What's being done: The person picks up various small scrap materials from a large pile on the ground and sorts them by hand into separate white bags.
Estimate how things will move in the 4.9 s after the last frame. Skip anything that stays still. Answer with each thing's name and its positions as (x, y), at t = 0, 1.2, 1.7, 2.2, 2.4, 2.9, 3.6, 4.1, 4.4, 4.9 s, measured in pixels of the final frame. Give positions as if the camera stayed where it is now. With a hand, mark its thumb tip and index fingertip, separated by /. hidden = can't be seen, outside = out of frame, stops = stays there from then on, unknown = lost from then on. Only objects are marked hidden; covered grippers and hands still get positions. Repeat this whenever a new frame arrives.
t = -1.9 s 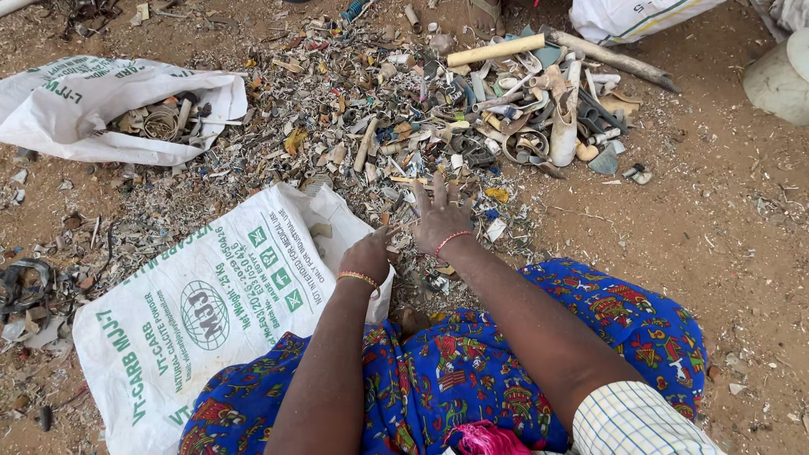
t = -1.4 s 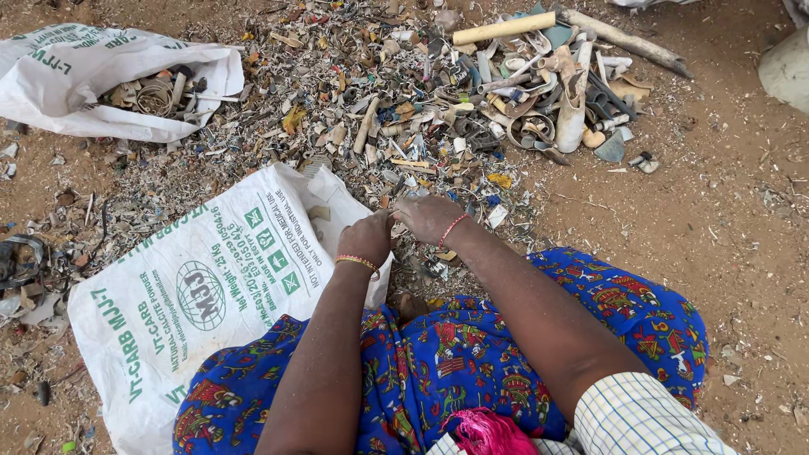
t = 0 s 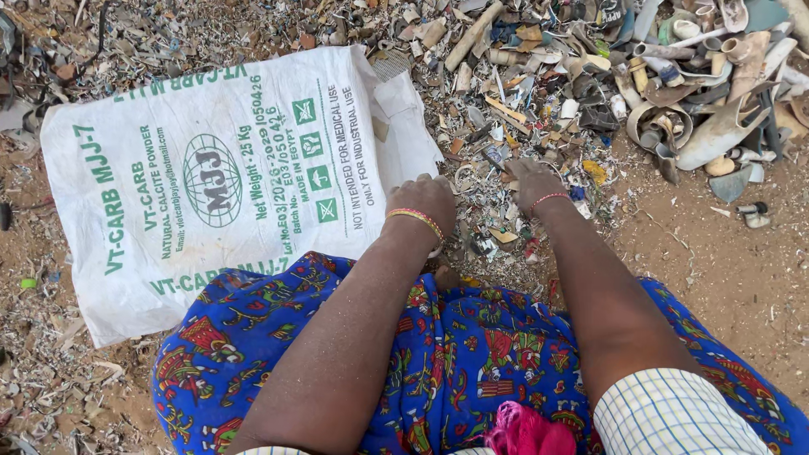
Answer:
short white plastic pipe ring: (582, 210) (582, 210) (524, 171) (558, 152) (532, 126) hidden hidden hidden hidden hidden
yellow and blue twisted wire: hidden hidden hidden hidden hidden hidden (428, 116) (449, 116) (464, 116) (625, 96)
thin shiny metal strip: hidden hidden hidden hidden hidden (422, 133) (482, 136) hidden hidden hidden
left hand: (441, 199)/(436, 192) (444, 196)/(439, 188) (444, 193)/(441, 185) (446, 193)/(441, 183) (444, 192)/(437, 180) (430, 187)/(417, 177) (458, 158)/(446, 154) (461, 121)/(467, 126) (438, 95)/(452, 92) (451, 121)/(450, 88)
right hand: (522, 191)/(512, 169) (556, 193)/(582, 198) (509, 145)/(515, 163) (548, 136)/(551, 135) (534, 103)/(525, 105) (436, 150)/(423, 158) (531, 62)/(509, 80) (558, 68)/(545, 84) (467, 159)/(444, 133) (629, 120)/(626, 111)

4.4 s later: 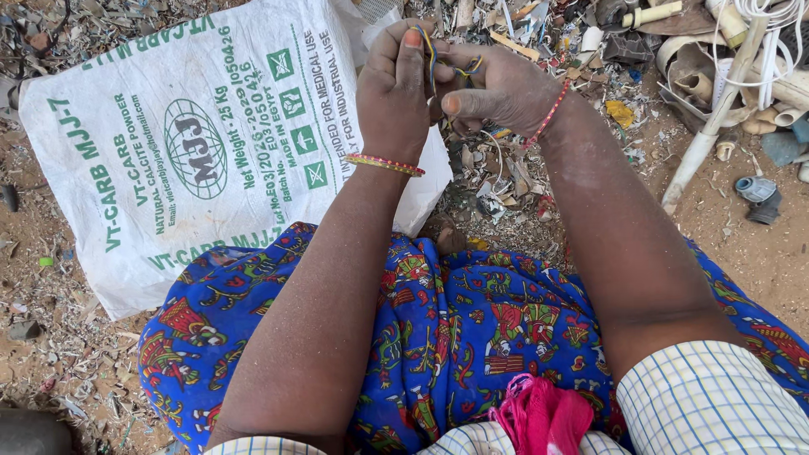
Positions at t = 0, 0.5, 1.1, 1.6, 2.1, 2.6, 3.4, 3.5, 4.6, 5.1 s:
yellow and blue twisted wire: (445, 61) (640, 23) hidden hidden hidden hidden hidden hidden hidden hidden
small yellow plastic scrap: (619, 112) (619, 112) (619, 112) (619, 112) (600, 103) (714, 87) hidden hidden hidden hidden
thin curved white wire: (497, 152) (497, 152) (497, 152) (497, 152) (497, 152) (497, 152) hidden hidden (570, 99) (571, 95)
left hand: (412, 36)/(430, 32) (432, 68)/(427, 26) (447, 90)/(444, 50) (457, 109)/(458, 74) (453, 114)/(459, 88) (462, 122)/(455, 94) (458, 124)/(450, 101) (454, 124)/(449, 104) (454, 128)/(444, 106) (453, 128)/(443, 109)
right hand: (447, 112)/(424, 83) (644, 53)/(640, 42) outside (589, 142)/(636, 96) (588, 131)/(603, 111) (712, 118)/(706, 109) (490, 184)/(484, 125) (490, 182)/(485, 134) (578, 128)/(592, 108) (582, 112)/(582, 104)

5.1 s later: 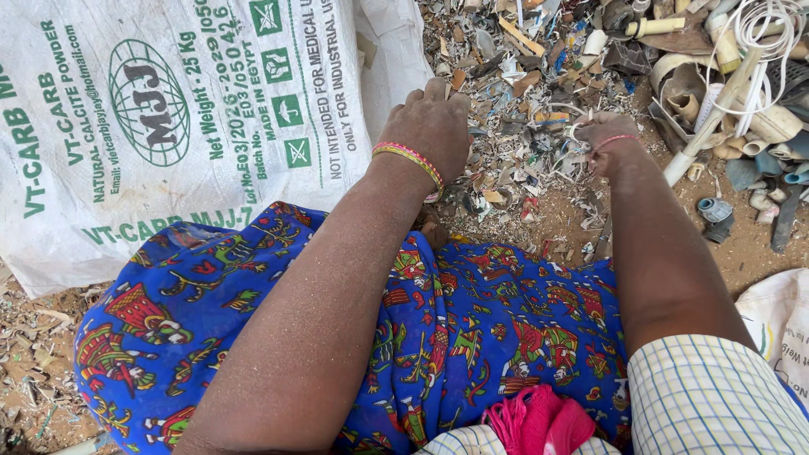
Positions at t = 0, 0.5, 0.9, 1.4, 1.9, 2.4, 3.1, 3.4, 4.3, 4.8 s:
thin curved white wire: (571, 114) (727, 247) hidden hidden hidden hidden hidden hidden hidden hidden
left hand: (463, 136)/(454, 115) (470, 141)/(457, 116) (465, 142)/(457, 119) (468, 149)/(449, 125) (460, 142)/(453, 128) (460, 126)/(462, 126) (429, 137)/(423, 129) (433, 135)/(427, 124) (491, 162)/(468, 138) (509, 144)/(485, 137)
right hand: (579, 132)/(579, 124) (744, 264)/(745, 255) (728, 175)/(740, 157) (484, 139)/(475, 127) (483, 123)/(480, 111) (493, 147)/(493, 129) (504, 205)/(520, 187) (504, 192)/(508, 181) (485, 136)/(475, 133) (498, 115)/(494, 125)

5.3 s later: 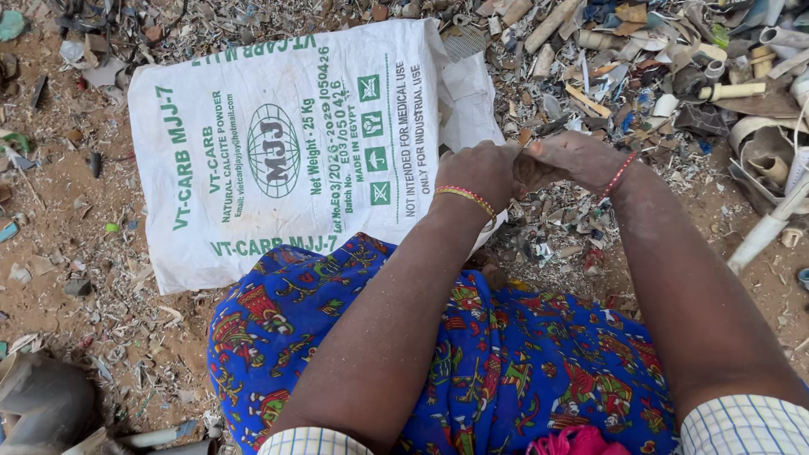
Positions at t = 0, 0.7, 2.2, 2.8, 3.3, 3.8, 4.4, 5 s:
left hand: (519, 192)/(513, 166) (483, 170)/(477, 159) (493, 174)/(485, 168) (500, 174)/(489, 167) (499, 172)/(489, 165) (508, 177)/(489, 166) (500, 178)/(490, 173) (481, 193)/(472, 181)
right hand: (534, 149)/(523, 177) (649, 162)/(654, 158) (611, 176)/(611, 179) (603, 194)/(609, 180) (581, 202)/(603, 187) (535, 173)/(533, 155) (559, 173)/(563, 147) (566, 230)/(573, 202)

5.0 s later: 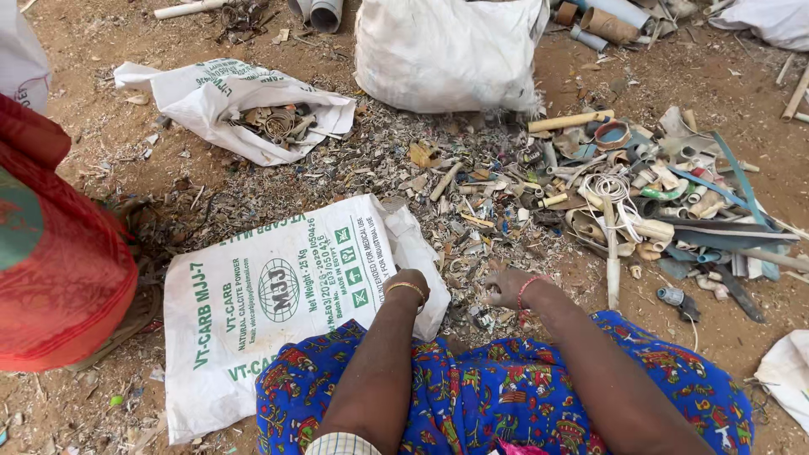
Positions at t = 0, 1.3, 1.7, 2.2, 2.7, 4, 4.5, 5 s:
white woven sack with green VT-CARB print: (293, 301) (313, 299) (322, 295) (321, 297) (325, 293) hidden (126, 292) (331, 289)
left hand: (423, 292)/(416, 287) (405, 311)/(400, 307) (407, 317)/(406, 312) (408, 318)/(406, 313) (411, 312)/(407, 308) unknown
right hand: (486, 300)/(485, 283) (460, 319)/(458, 306) (460, 319)/(458, 305) (461, 318)/(457, 304) (467, 315)/(462, 301) (475, 313)/(475, 304) (480, 321)/(478, 307) (484, 317)/(482, 305)

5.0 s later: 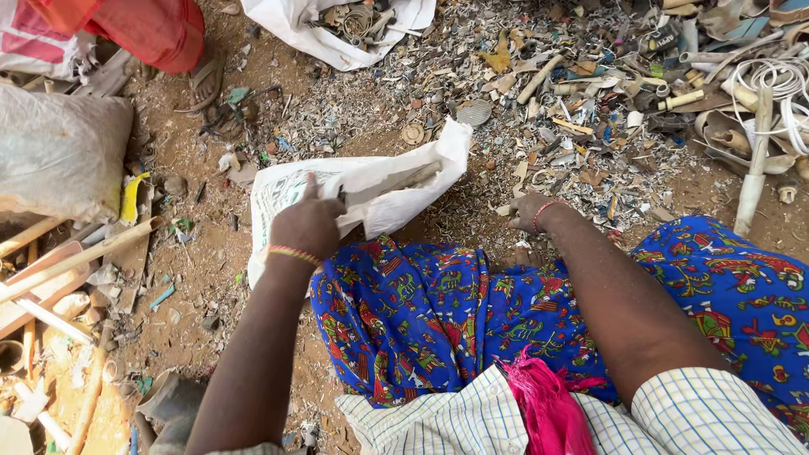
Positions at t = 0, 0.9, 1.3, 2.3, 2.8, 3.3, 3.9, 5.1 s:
white woven sack with green VT-CARB print: (348, 196) (330, 214) (335, 205) (303, 213) stops
left hand: (329, 214)/(343, 210) (375, 191)/(368, 176) (370, 175)/(332, 144) (452, 144)/(373, 126) (493, 175)/(463, 135) (493, 174)/(465, 138) (426, 165)/(401, 124) (463, 168)/(440, 153)
right hand: (510, 228)/(513, 214) (432, 236)/(418, 195) (449, 206)/(448, 200) (485, 236)/(478, 217) (597, 164)/(615, 144) (598, 107)/(600, 95) (540, 106)/(538, 101) (570, 155)/(581, 143)

